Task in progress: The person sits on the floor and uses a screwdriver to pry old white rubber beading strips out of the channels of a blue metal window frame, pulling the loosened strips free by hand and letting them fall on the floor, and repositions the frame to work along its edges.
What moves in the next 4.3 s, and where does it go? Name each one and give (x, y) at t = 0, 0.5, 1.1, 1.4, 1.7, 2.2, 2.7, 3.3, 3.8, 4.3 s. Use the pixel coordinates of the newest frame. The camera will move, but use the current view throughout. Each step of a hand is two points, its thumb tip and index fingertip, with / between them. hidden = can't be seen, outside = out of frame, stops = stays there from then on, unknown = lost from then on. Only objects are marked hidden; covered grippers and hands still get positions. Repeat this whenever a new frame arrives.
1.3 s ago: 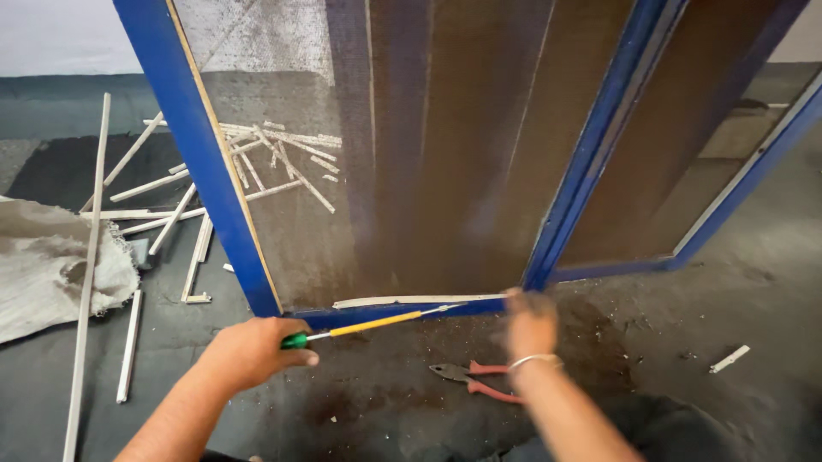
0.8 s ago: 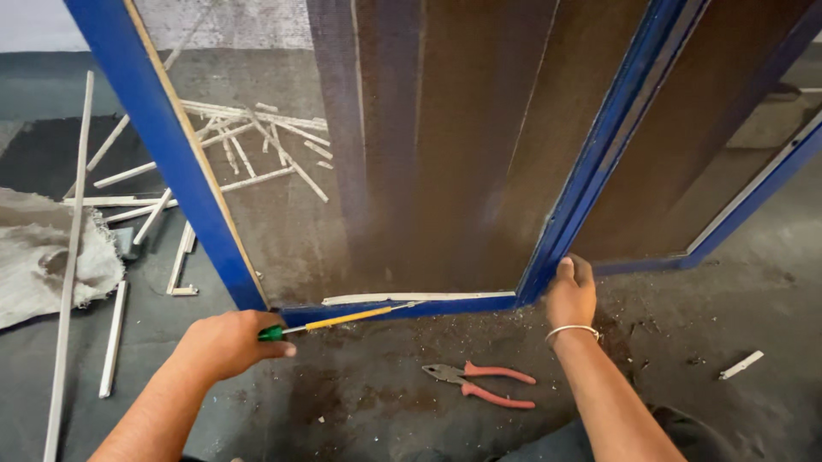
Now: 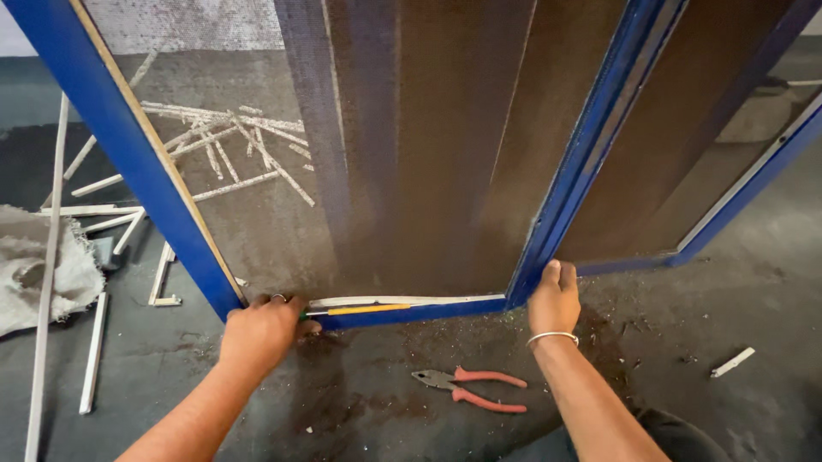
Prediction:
green-handled screwdriver with yellow shaft: (344, 311) (349, 306) (355, 305) (358, 304) (360, 309) (374, 292) (397, 272) (511, 330) (279, 378) (284, 379)
long white rubber beading strip: (388, 299) (388, 299) (388, 299) (388, 295) (389, 297) (397, 280) (401, 262) (416, 251) (419, 252) (552, 323)
left hand: (315, 327)/(295, 308) (312, 324)/(296, 301) (315, 310)/(306, 296) (317, 312)/(308, 290) (323, 319)/(311, 293) (332, 294)/(330, 258) (345, 199)/(341, 202) (605, 387)/(595, 358) (360, 344)/(368, 322) (359, 322)/(340, 315)
right hand: (556, 262)/(546, 267) (557, 260)/(546, 269) (554, 261)/(549, 265) (556, 262)/(548, 269) (554, 259)/(549, 266) (558, 262)/(553, 271) (520, 273)/(544, 274) (522, 255)/(531, 260) (441, 282)/(464, 292) (517, 301)/(504, 302)

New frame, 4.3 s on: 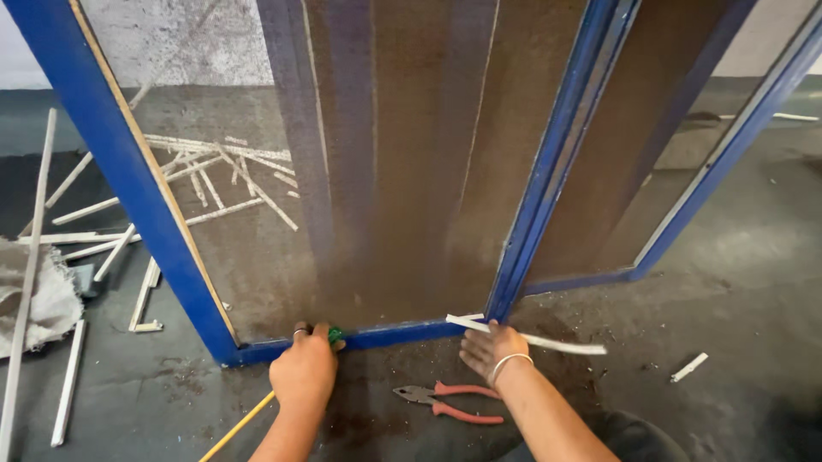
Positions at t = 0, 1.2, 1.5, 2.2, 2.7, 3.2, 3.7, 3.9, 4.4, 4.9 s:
green-handled screwdriver with yellow shaft: (266, 402) (257, 391) (288, 326) (330, 323) (331, 328) (346, 312) (340, 325) (359, 307) (346, 325) (348, 331)
long white rubber beading strip: (527, 339) (273, 254) (178, 222) stops
left hand: (341, 342)/(322, 336) (334, 327)/(321, 323) (317, 275)/(304, 307) (252, 294)/(259, 313) (266, 305)/(227, 336) (267, 296)/(238, 321) (282, 302)/(238, 324) (290, 291)/(258, 310) (279, 309)/(248, 332) (276, 311)/(262, 336)
right hand: (493, 318)/(481, 320) (507, 298)/(553, 262) (471, 311)/(499, 305) (472, 314)/(500, 310) (474, 313)/(500, 308) (473, 322)/(509, 307) (473, 324)/(513, 305) (475, 322)/(512, 304) (475, 321)/(513, 302) (480, 312)/(512, 307)

